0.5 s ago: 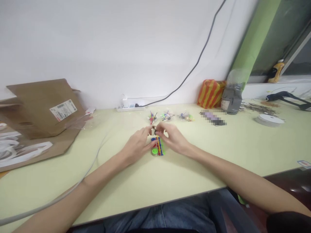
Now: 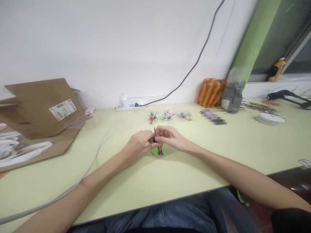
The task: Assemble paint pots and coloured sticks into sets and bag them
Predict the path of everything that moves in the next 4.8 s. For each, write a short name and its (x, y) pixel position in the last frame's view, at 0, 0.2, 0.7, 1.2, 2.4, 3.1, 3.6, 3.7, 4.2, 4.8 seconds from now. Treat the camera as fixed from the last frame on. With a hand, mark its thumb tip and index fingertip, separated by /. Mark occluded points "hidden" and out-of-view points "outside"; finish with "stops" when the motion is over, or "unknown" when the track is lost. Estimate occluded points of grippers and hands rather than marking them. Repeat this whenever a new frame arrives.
black paint pot: (154, 139) (154, 135) (150, 140) (150, 138) (153, 137) (159, 131) (169, 142) (169, 142) stops
black stick: (155, 133) (157, 130) (158, 132) (163, 134) (161, 143) stops
left hand: (159, 144)/(153, 144) (155, 138)/(155, 137) (155, 141)/(155, 141) (155, 140)/(153, 140) (156, 142)/(153, 136) (151, 137)/(155, 125) (141, 143)/(142, 148) stops
right hand: (154, 139)/(158, 140) (155, 136)/(159, 136) (158, 139)/(161, 137) (161, 133)/(166, 137) (156, 138)/(155, 138) (162, 131)/(159, 132) (171, 144)/(171, 142) (170, 144)/(170, 140) (168, 142)/(164, 137) (166, 142)/(164, 136)

